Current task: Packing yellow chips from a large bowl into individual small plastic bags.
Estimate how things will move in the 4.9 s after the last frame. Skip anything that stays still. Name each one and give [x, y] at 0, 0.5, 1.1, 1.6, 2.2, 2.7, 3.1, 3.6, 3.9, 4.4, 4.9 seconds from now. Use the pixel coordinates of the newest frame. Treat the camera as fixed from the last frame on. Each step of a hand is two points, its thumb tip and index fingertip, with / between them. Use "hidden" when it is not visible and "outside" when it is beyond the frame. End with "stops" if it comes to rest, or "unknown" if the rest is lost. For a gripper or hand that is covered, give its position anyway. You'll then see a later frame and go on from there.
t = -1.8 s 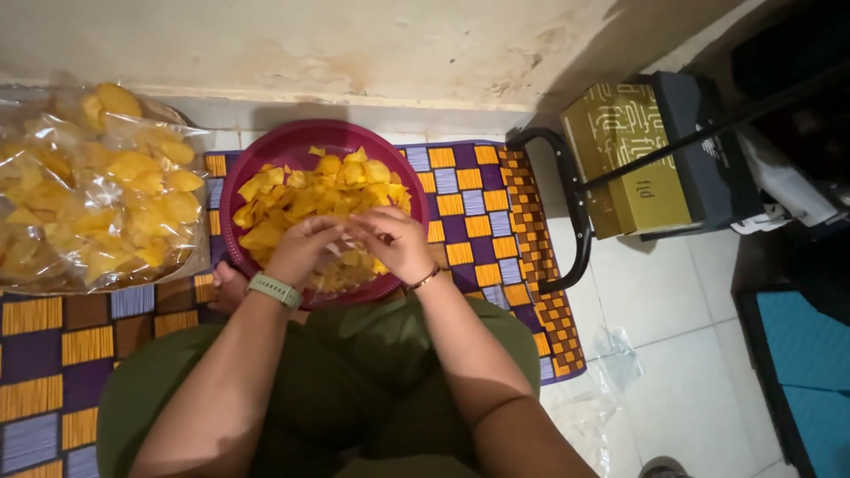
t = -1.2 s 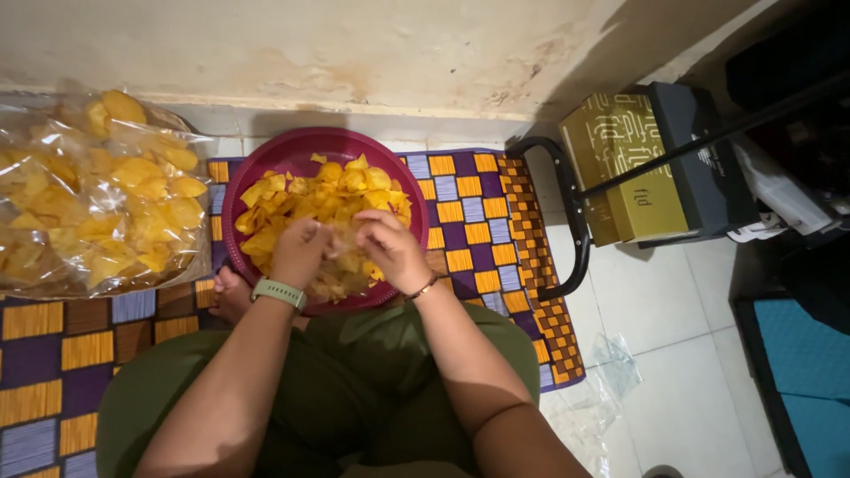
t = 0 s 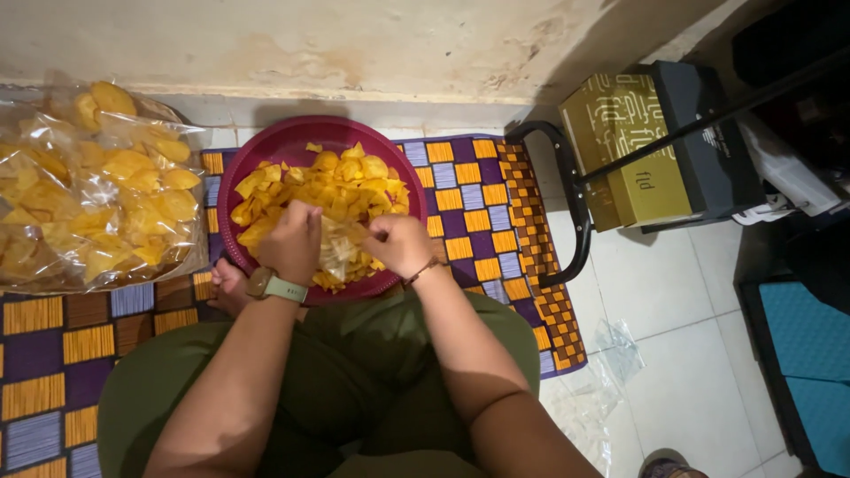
small clear plastic bag: [340, 244] [339, 226] [343, 212] [358, 231] [355, 248] [345, 257] stops
left hand: [321, 209]/[310, 218] [321, 202]/[307, 197] [306, 209]/[308, 211] [297, 222]/[307, 181] [335, 237]/[354, 216] [342, 229]/[331, 224] [335, 228]/[329, 228] [350, 234]/[334, 227] [339, 236]/[332, 225] [330, 237]/[335, 233] [336, 232]/[328, 229]
right hand: [367, 242]/[371, 242] [347, 246]/[352, 244] [398, 216]/[394, 214] [395, 217]/[394, 210] [377, 231]/[371, 220] [355, 252]/[348, 233] [358, 243]/[352, 216] [353, 246]/[350, 207] [357, 239]/[357, 200] [355, 250]/[347, 211] [356, 249]/[351, 212]

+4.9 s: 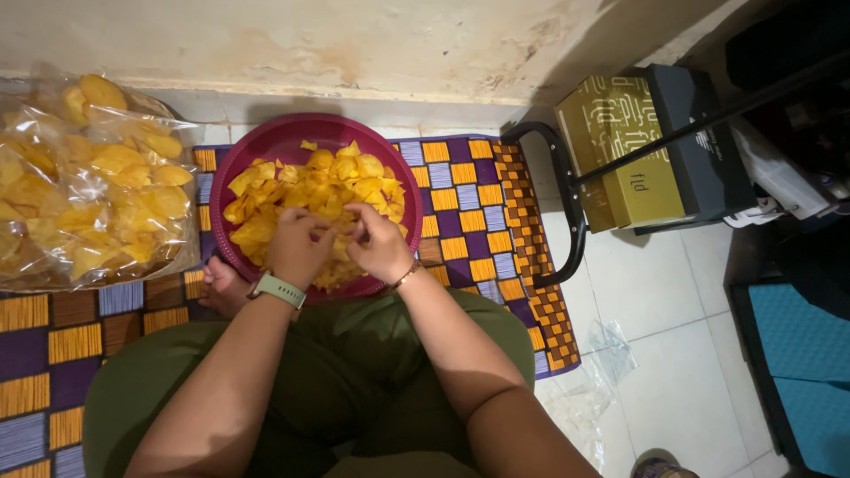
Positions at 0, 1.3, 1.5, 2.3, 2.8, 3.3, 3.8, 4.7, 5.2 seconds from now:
small clear plastic bag: [340, 255] [335, 266] [335, 266] [333, 261] [331, 254] [327, 246] stops
left hand: [332, 232]/[324, 229] [312, 233]/[316, 211] [314, 235]/[315, 210] [308, 232]/[308, 206] [312, 233]/[317, 213] [302, 225]/[306, 198] [298, 224]/[299, 194] [300, 232]/[303, 201] [306, 232]/[305, 204]
right hand: [352, 249]/[347, 212] [338, 270]/[353, 247] [336, 263]/[335, 251] [354, 245]/[355, 246] [340, 229]/[341, 225] [370, 210]/[367, 199] [352, 241]/[357, 240] [330, 235]/[334, 229] [326, 233]/[330, 227]

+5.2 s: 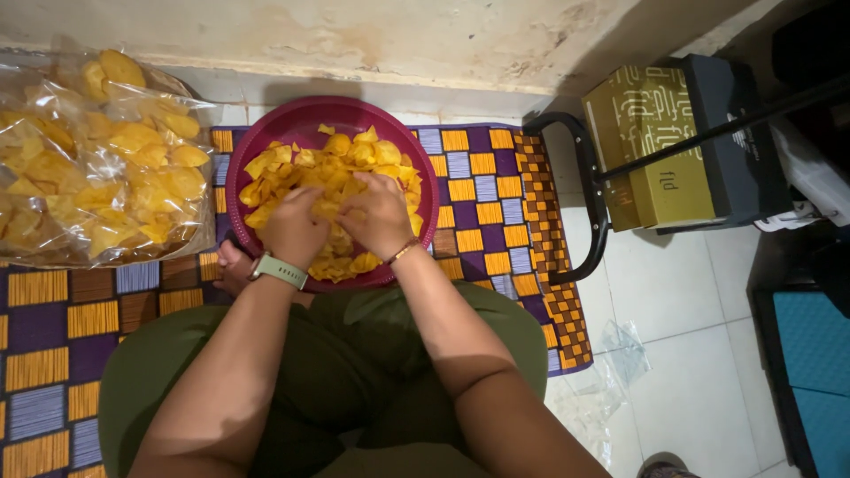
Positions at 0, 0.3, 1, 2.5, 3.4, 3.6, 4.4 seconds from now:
small clear plastic bag: [336, 230] [337, 223] [334, 211] [339, 211] [336, 171] [316, 174] [289, 176]
left hand: [318, 217]/[319, 188] [314, 213]/[314, 179] [311, 208]/[305, 171] [320, 216]/[321, 184] [323, 187]/[310, 173] [295, 190]/[300, 186] [279, 179]/[289, 168]
right hand: [339, 219]/[342, 212] [390, 181]/[390, 175] [381, 249]/[395, 232] [355, 225]/[353, 220] [359, 182]/[349, 174] [355, 214]/[344, 174] [372, 207]/[370, 205]

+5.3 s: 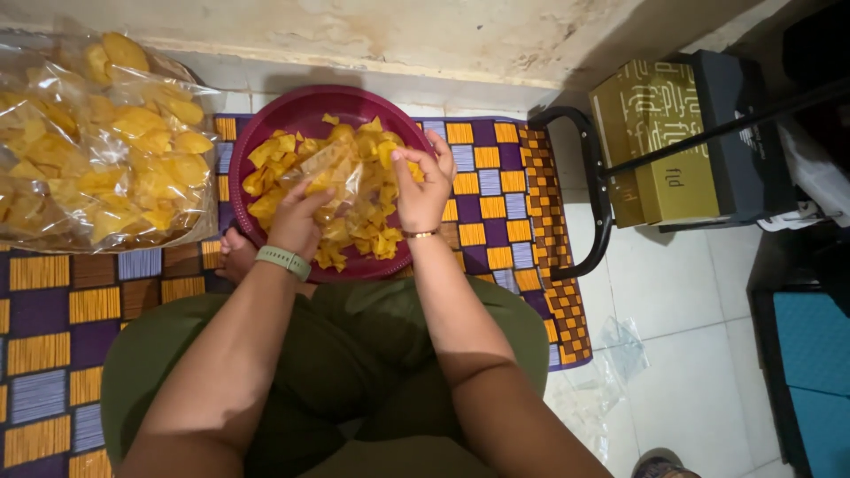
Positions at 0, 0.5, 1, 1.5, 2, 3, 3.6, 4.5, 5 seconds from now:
small clear plastic bag: [337, 181] [348, 182] [328, 162] [360, 211] [361, 227] [338, 206] [18, 153] [57, 133] [72, 149]
yellow chip: [413, 170] [380, 175] [347, 176] [387, 210] [386, 215] hidden hidden hidden hidden
left hand: [333, 188]/[317, 173] [332, 195]/[328, 176] [310, 181]/[310, 164] [330, 194]/[339, 182] [324, 194]/[332, 179] [319, 191]/[313, 177] [101, 154]/outside [179, 169]/[147, 112] [280, 282]/[258, 275]
right hand: [395, 153]/[396, 149] [391, 165]/[389, 162] [370, 175]/[370, 167] [381, 185]/[372, 176] [396, 193]/[382, 176] [385, 201]/[375, 175] [387, 185]/[381, 168] [361, 235]/[369, 229] [371, 230]/[375, 228]

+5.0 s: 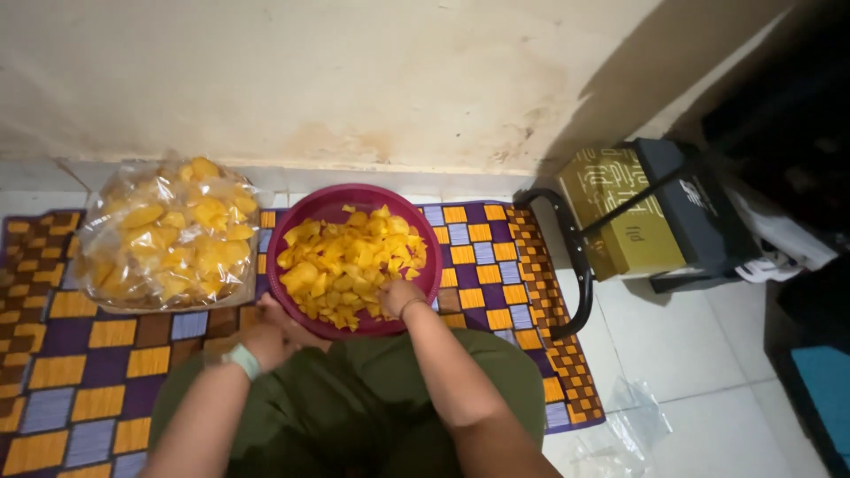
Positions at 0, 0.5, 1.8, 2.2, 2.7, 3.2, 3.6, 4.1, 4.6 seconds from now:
left hand: [300, 344]/[281, 340] [352, 458]/[358, 440] outside outside/[250, 473] [279, 394]/[265, 368] outside outside/[198, 465] outside/[194, 464] outside/[210, 455]
right hand: [377, 294]/[381, 294] [446, 378]/[444, 361] [576, 406]/[587, 410] [541, 473]/[547, 466] [544, 466]/[549, 451] [576, 449]/[564, 436] [577, 475]/[604, 467] [567, 477]/[600, 469] [604, 450]/[607, 444]

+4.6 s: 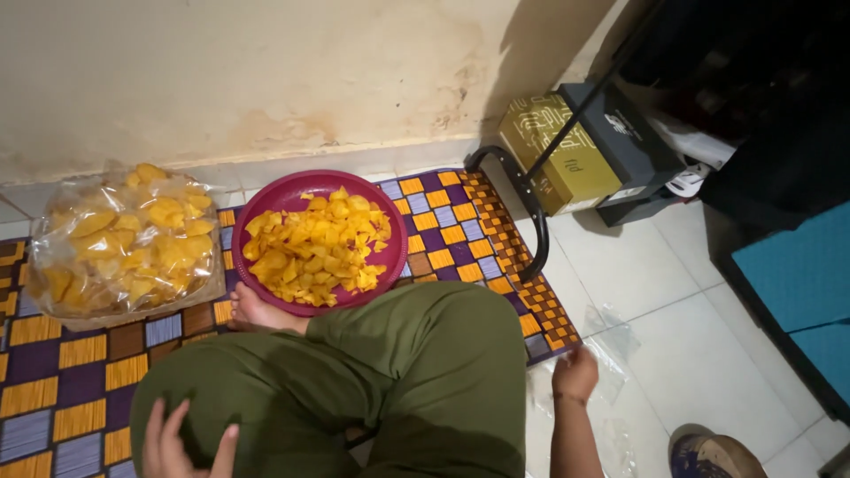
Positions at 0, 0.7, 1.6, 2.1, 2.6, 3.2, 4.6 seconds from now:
small clear plastic bag: [574, 361] [336, 274] [284, 275] [274, 277] [276, 275] [319, 291] [317, 294]
left hand: [235, 431]/[187, 408] [319, 306]/[309, 284] [307, 305]/[299, 271] [302, 307]/[293, 271] [299, 306]/[289, 272] [342, 322]/[313, 280] [304, 294]/[303, 301]
right hand: [567, 352]/[569, 347] [365, 239]/[372, 224] [322, 293]/[322, 282] [323, 294]/[322, 276] [328, 287]/[329, 283] [351, 275]/[347, 275] [313, 299]/[330, 301]

